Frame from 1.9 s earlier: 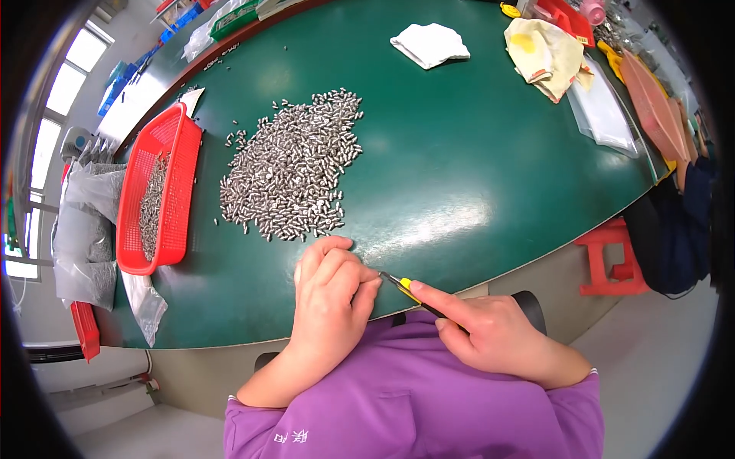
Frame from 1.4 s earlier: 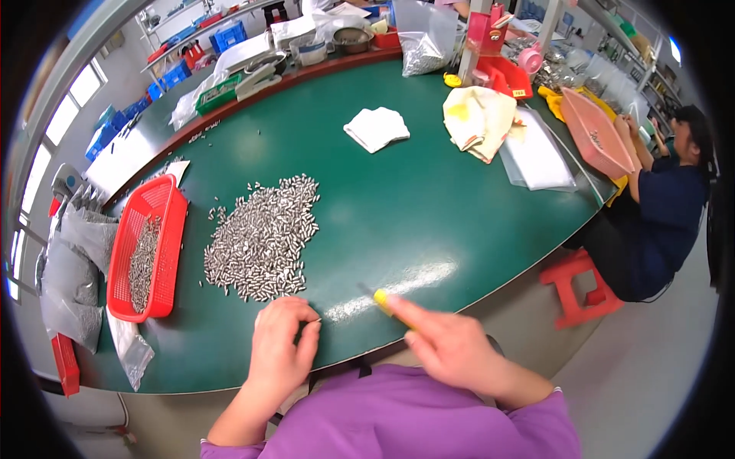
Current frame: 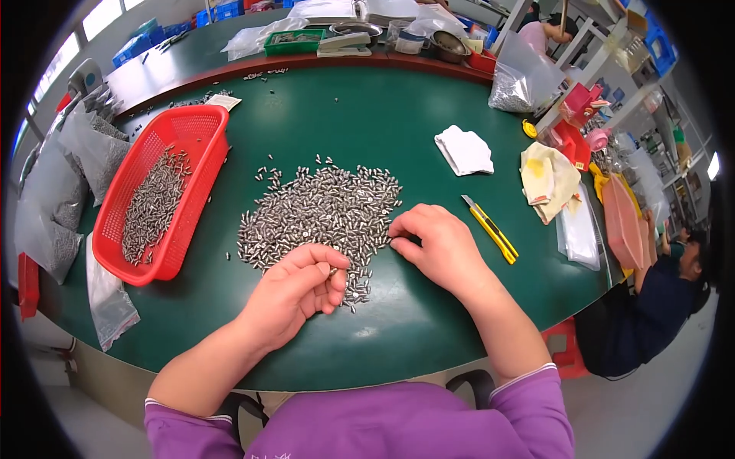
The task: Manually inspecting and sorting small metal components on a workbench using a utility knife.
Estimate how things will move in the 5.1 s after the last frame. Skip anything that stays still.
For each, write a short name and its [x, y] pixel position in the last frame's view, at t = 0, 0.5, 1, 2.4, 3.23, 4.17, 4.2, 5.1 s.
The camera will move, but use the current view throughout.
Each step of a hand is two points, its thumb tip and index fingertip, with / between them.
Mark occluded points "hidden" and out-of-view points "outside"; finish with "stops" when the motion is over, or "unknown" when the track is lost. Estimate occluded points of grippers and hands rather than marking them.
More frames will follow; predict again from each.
handful of small metal pellets: [333, 272] [330, 280] [356, 282] hidden hidden hidden hidden [352, 281]
left hand: [324, 265]/[343, 260] [328, 269]/[348, 263] [351, 282]/[357, 279] [343, 288]/[355, 278] [358, 286]/[360, 287] [343, 276]/[361, 279] [344, 276]/[361, 279] [349, 277]/[365, 285]
right hand: [400, 241]/[401, 234] [396, 237]/[396, 229] [366, 281]/[354, 260] [400, 241]/[399, 233] [364, 282]/[357, 274] [389, 262]/[387, 252] [389, 262]/[387, 252] [398, 229]/[393, 221]

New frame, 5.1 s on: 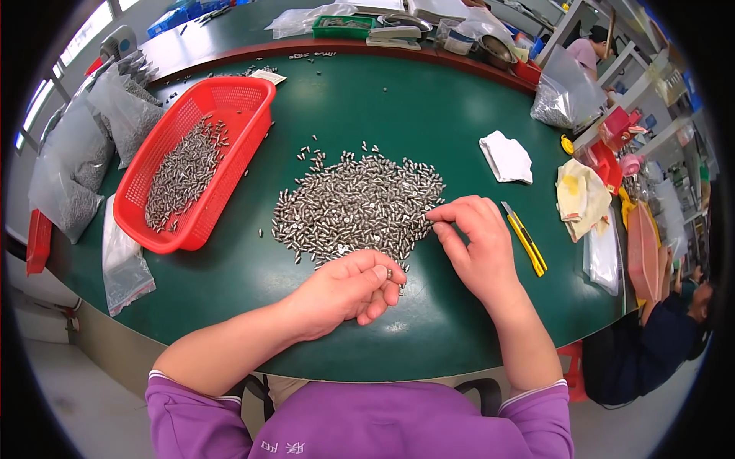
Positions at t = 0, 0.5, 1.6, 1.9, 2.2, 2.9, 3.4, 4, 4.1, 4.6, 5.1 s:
left hand: [386, 270]/[400, 279] [386, 269]/[401, 273] [368, 269]/[371, 265] [369, 269]/[370, 264] [368, 270]/[368, 266] [370, 270]/[372, 268] [370, 282]/[368, 272] [376, 264]/[384, 264] [376, 265]/[386, 265] [371, 262]/[382, 265] [376, 286]/[379, 275]
right hand: [440, 227]/[437, 219] [408, 269]/[409, 253] [389, 279]/[384, 261] [390, 278]/[386, 262] [389, 280]/[385, 264] [389, 279]/[387, 264] [384, 287]/[389, 275] [397, 272]/[395, 258] [397, 271]/[395, 259] [397, 274]/[394, 256] [513, 250]/[527, 223]

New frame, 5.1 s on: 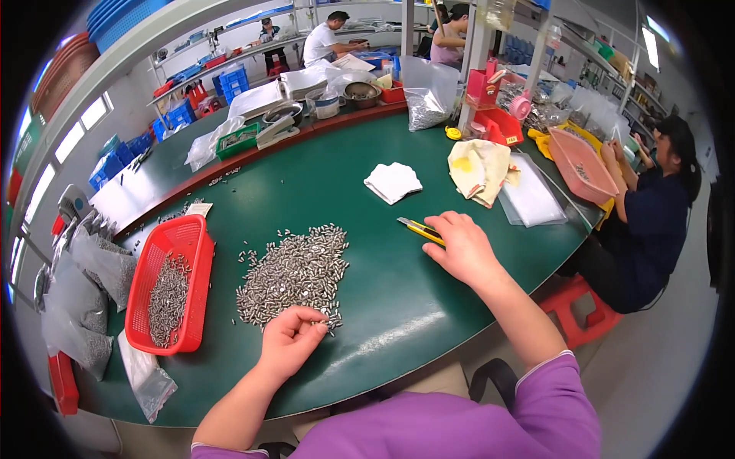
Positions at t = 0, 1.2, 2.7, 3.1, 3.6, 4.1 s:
yellow utility knife: [430, 234] [406, 366] [444, 265] [457, 264] stops
handful of small metal pellets: hidden hidden [330, 327] [317, 298] [302, 298] [305, 304]
left hand: [323, 326]/[322, 318] [363, 363]/[361, 359] [326, 326]/[330, 329] [308, 297]/[320, 284] [290, 290]/[303, 296] [294, 293]/[308, 295]
right hand: [429, 249]/[429, 222] [427, 386]/[411, 356] [464, 292]/[446, 264] [369, 255]/[352, 235] [352, 260]/[339, 250] [356, 249]/[348, 242]

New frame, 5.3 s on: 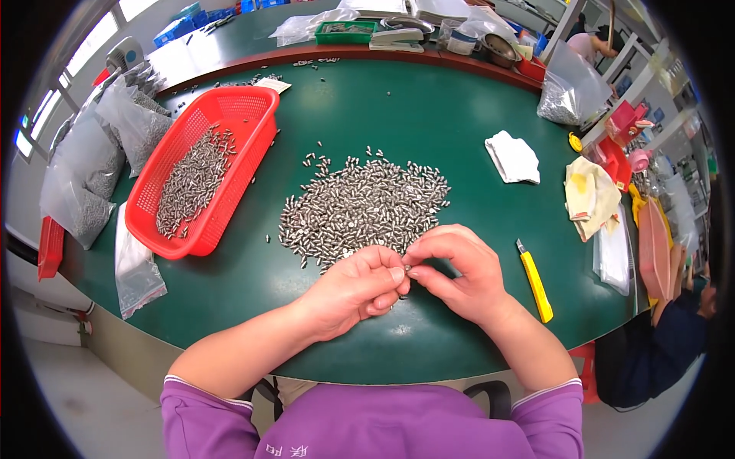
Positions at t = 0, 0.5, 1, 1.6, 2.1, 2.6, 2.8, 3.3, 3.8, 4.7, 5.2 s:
handful of small metal pellets: [407, 269] [382, 285] [381, 281] [393, 277] [402, 274] [378, 294] [377, 295] [408, 268] [408, 275] [379, 291] [380, 290]
left hand: [399, 268]/[401, 271] [391, 260]/[403, 272] [383, 253]/[405, 271] [404, 277]/[406, 276] [400, 272]/[414, 274] [395, 271]/[411, 265] [395, 269]/[410, 267] [398, 270]/[405, 268] [403, 277]/[402, 271] [389, 263]/[411, 270] [398, 267]/[404, 275]
right hand: [413, 271]/[413, 254] [448, 223]/[445, 211] [444, 239]/[445, 231] [410, 274]/[406, 268] [442, 231]/[442, 223] [436, 245]/[438, 234] [436, 245]/[438, 237] [414, 272]/[408, 252] [414, 281]/[404, 245] [433, 247]/[436, 237] [409, 269]/[408, 262]

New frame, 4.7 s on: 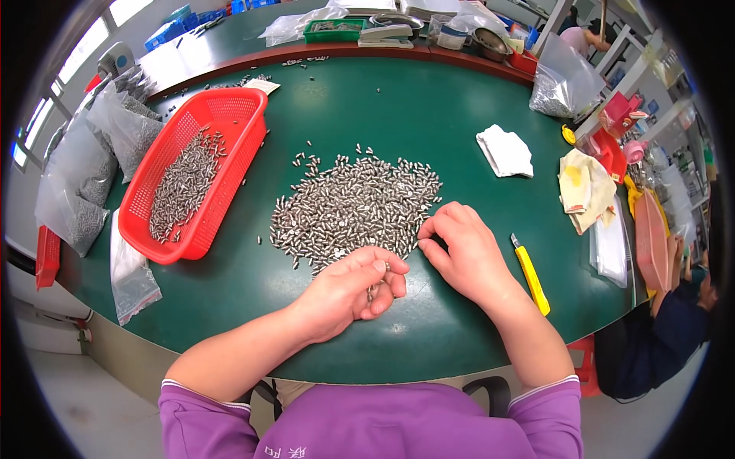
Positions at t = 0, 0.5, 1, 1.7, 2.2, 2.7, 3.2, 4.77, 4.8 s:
handful of small metal pellets: [372, 290] [373, 289] [374, 288] [372, 287] [377, 273] [375, 290] [371, 294] [374, 287] [374, 287]
left hand: [382, 262]/[404, 268] [390, 265]/[397, 273] [380, 260]/[399, 274] [379, 256]/[399, 269] [395, 275]/[398, 272] [384, 263]/[399, 278] stops
right hand: [426, 244]/[428, 234] [402, 268]/[400, 260] [428, 239]/[426, 229] [420, 256]/[421, 248] [406, 272]/[400, 248] [421, 252]/[417, 241] [413, 262]/[412, 253] [426, 247]/[425, 236] [427, 247]/[425, 236]

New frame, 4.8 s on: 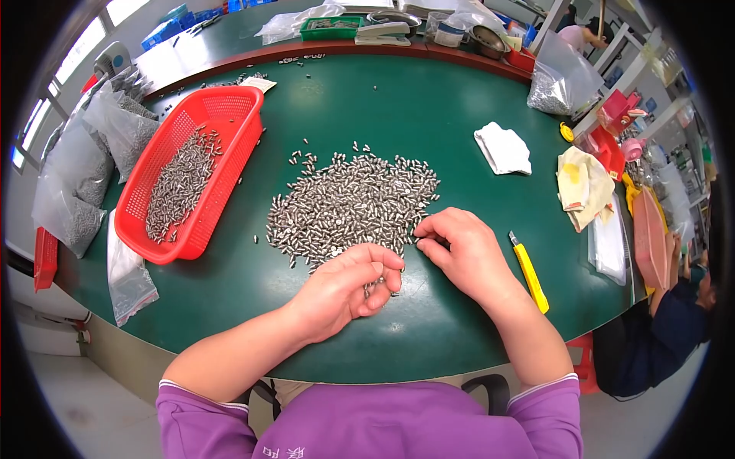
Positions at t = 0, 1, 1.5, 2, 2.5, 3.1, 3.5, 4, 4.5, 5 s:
left hand: [378, 265]/[398, 265] [386, 261]/[397, 272] [369, 249]/[397, 268] [377, 257]/[395, 266] [393, 269]/[398, 273] [375, 258]/[399, 267] [376, 257]/[396, 267] [389, 269]/[398, 270] stops
right hand: [425, 245]/[423, 234] [413, 249]/[409, 233] [422, 249]/[423, 239] [418, 252]/[422, 243] [398, 269]/[397, 263] [417, 255]/[415, 243] [419, 255]/[415, 244] [405, 266]/[403, 257] [410, 255]/[407, 246] [413, 264]/[414, 256]

